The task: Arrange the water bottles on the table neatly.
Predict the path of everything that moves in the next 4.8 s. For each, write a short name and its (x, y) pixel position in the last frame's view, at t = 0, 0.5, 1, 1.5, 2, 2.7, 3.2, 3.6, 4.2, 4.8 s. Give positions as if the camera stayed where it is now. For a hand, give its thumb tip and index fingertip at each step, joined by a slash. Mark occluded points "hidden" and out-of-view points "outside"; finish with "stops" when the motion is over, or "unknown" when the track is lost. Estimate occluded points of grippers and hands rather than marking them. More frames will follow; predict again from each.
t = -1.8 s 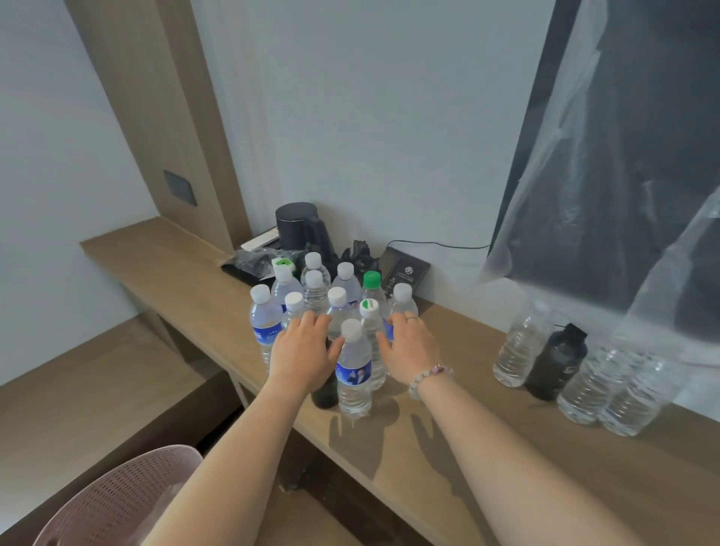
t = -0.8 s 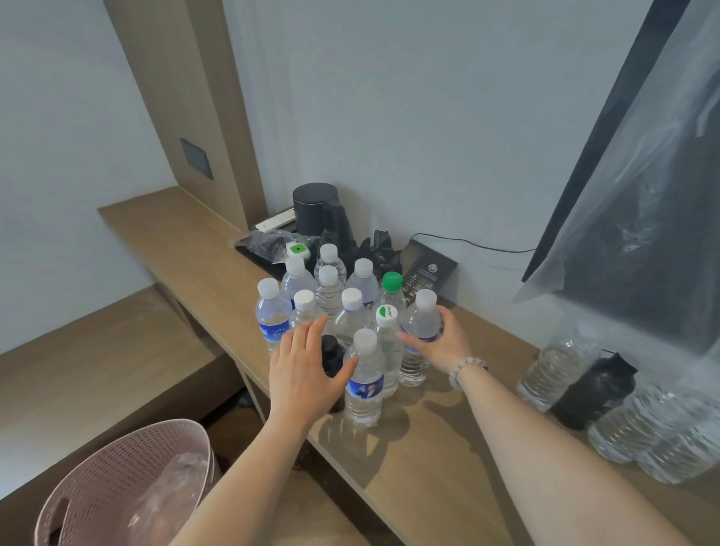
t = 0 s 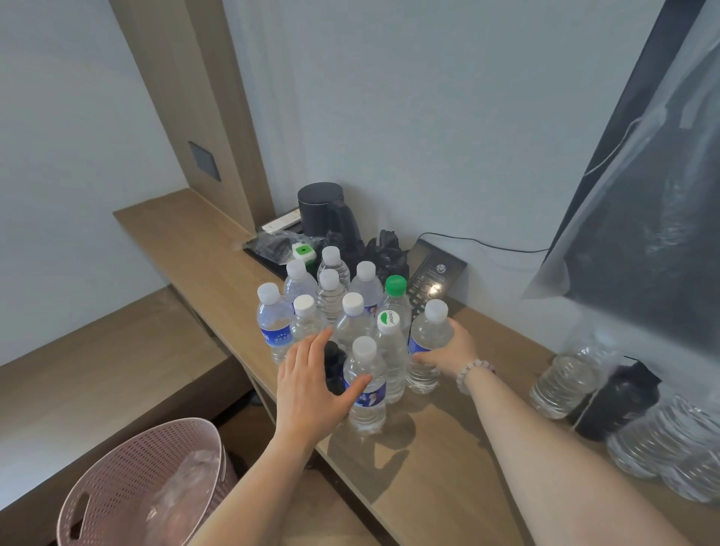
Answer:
blue-label water bottle with white lettering: (428, 348) (438, 369) (450, 384) (461, 395) (508, 426) (622, 536) outside outside outside outside
blue-label water bottle with portrait: (366, 386) (366, 386) (367, 384) (393, 393) (441, 418) (525, 473) (574, 496) (650, 521) (719, 533) outside
left hand: (370, 373)/(330, 327) (391, 384)/(328, 340) (396, 387)/(345, 351) (415, 401)/(380, 360) (468, 428)/(439, 389) (560, 498)/(526, 452) (621, 527)/(584, 467) outside/(666, 480) outside outside
right hand: (411, 358)/(427, 326) (420, 377)/(434, 345) (430, 394)/(446, 358) (441, 404)/(458, 365) (484, 432)/(509, 400) (584, 527)/(631, 511) outside/(689, 530) outside outside outside

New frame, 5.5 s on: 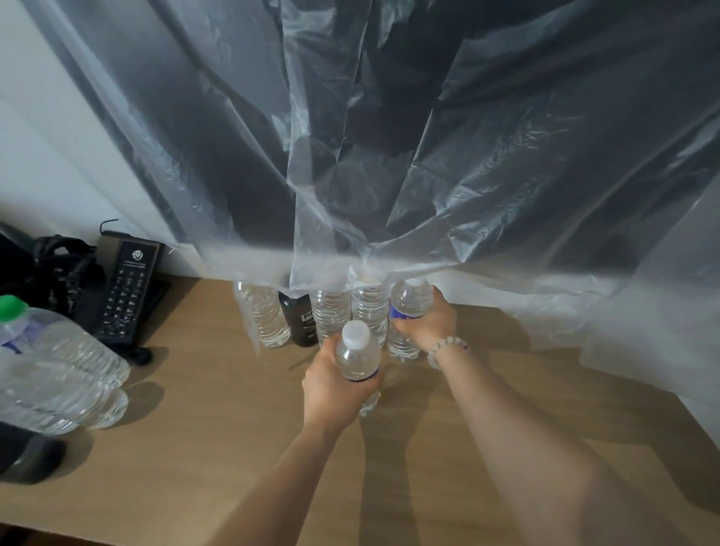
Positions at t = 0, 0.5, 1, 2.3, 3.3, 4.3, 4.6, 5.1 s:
blue-label water bottle with portrait: (359, 368) (357, 367) (358, 372) (445, 343) (448, 313) (441, 322) stops
left hand: (385, 368)/(352, 343) (383, 372)/(351, 340) (384, 372)/(349, 339) (321, 422)/(317, 414) (321, 423)/(320, 415) (181, 419)/(162, 415) (102, 427)/(76, 421) outside
right hand: (393, 319)/(411, 296) (390, 312)/(415, 288) (395, 412)/(409, 361) (420, 374)/(439, 356) (420, 341)/(447, 327) (249, 357)/(248, 337) (185, 362)/(181, 340) (61, 409)/(62, 379)

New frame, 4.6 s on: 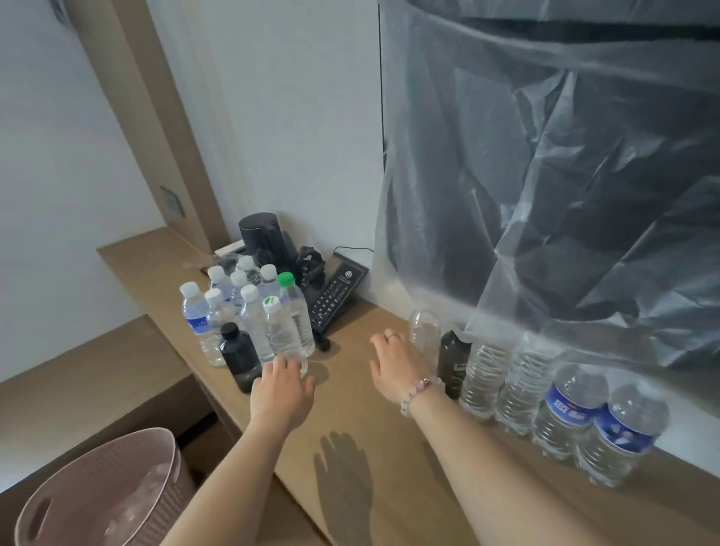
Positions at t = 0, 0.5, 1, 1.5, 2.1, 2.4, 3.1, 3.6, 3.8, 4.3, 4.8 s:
black bottle: (240, 358) (240, 358) (240, 358) (243, 357) (242, 358) (244, 362) (283, 371) (323, 381) (337, 384) (369, 378) (398, 369)
clear bottle with green-and-white cap: (285, 335) (285, 335) (285, 335) (285, 335) (285, 335) (304, 340) (345, 358) (387, 381) (402, 388) (435, 390) (454, 389)
left hand: (312, 369)/(298, 359) (232, 355)/(222, 343) (223, 349)/(211, 331) (240, 354)/(213, 333) (255, 350)/(230, 340) (255, 355)/(236, 345) (293, 372)/(279, 356) (331, 389)/(321, 368) (345, 393)/(334, 372) (380, 389)/(369, 369) (412, 381)/(398, 360)
right hand: (371, 352)/(372, 336) (292, 349)/(297, 331) (270, 346)/(300, 320) (263, 348)/(294, 324) (267, 346)/(291, 326) (290, 350)/(310, 336) (333, 367)/(355, 352) (377, 387)/(410, 378) (392, 391)/(427, 388) (415, 396)/(455, 394) (435, 399)/(476, 396)

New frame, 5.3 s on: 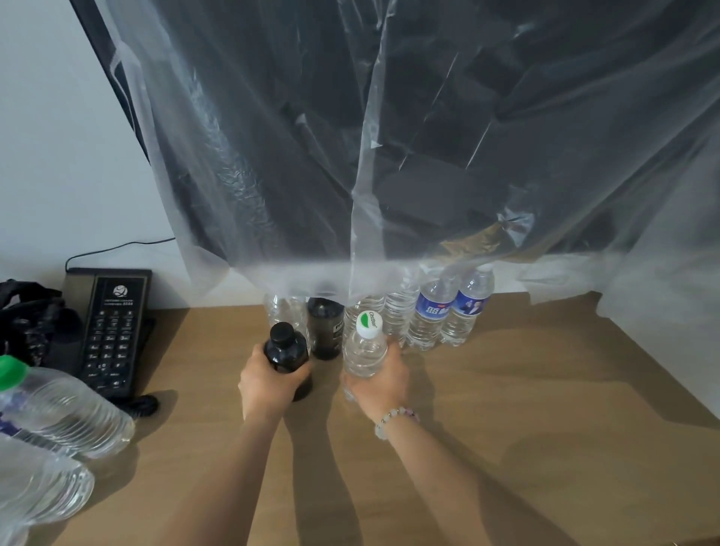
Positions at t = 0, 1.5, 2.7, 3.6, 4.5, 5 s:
clear bottle with green-and-white cap: (363, 356) (327, 343) stops
clear bottle with green cap: (65, 410) (65, 410) (65, 410) (65, 410) (77, 410) (158, 400)
clear bottle with white cap: (36, 482) (36, 482) (36, 482) (36, 482) (36, 482) (0, 471)
left hand: (311, 362)/(277, 345) (270, 435)/(221, 416) outside outside outside (45, 446)/outside
right hand: (340, 375)/(369, 346) (310, 363)/(345, 327) outside/(67, 372) (25, 476)/(98, 341) (55, 453)/(68, 397) (143, 427)/(153, 400)

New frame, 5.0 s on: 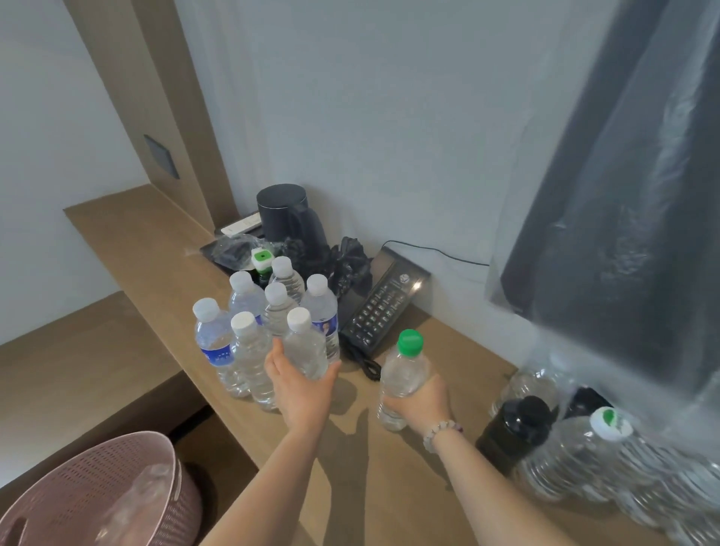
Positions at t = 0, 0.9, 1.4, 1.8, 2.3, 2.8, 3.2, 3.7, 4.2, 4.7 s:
clear bottle with green cap: (402, 381) (423, 399) (476, 446) (553, 525) outside outside outside outside outside outside
clear bottle with white cap: (306, 353) (330, 374) (381, 410) (451, 449) (549, 509) (626, 533) (640, 525) (613, 512) (611, 489) (612, 487)
left hand: (339, 361)/(275, 337) (357, 370)/(314, 350) (410, 415)/(372, 382) (489, 467)/(444, 411) (606, 539)/(543, 468) outside/(616, 489) outside/(623, 478) outside/(588, 531) outside outside
right hand: (385, 392)/(399, 378) (405, 409)/(425, 389) (446, 439)/(482, 421) (519, 519)/(566, 491) outside outside outside outside outside outside

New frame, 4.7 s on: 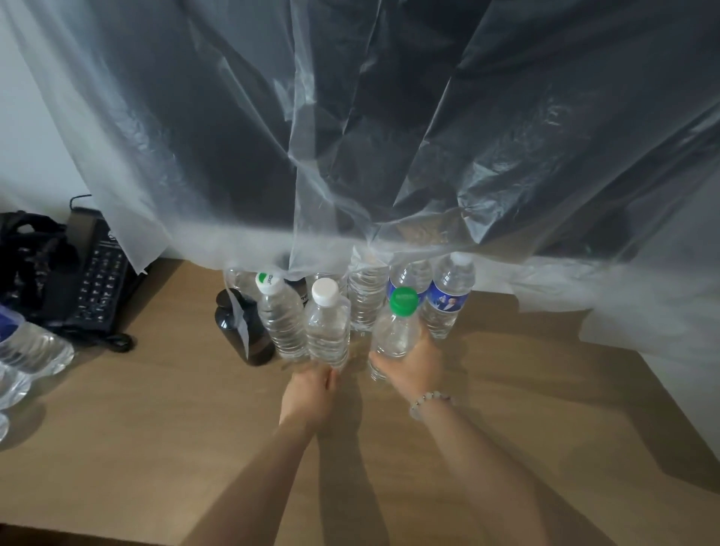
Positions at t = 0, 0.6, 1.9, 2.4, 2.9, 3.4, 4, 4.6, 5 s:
clear bottle with green cap: (394, 334) (371, 328) (372, 319) (372, 319) (372, 319) hidden hidden hidden hidden
clear bottle with white cap: outside outside outside outside outside outside outside outside (12, 380)
left hand: (331, 366)/(328, 376) (306, 405)/(244, 385) (245, 375)/(229, 364) (121, 314)/(101, 301) outside outside outside outside outside
right hand: (371, 354)/(401, 316) (352, 351)/(387, 321) (323, 389)/(323, 377) (169, 283)/(163, 267) (30, 355)/(23, 341) outside outside outside outside

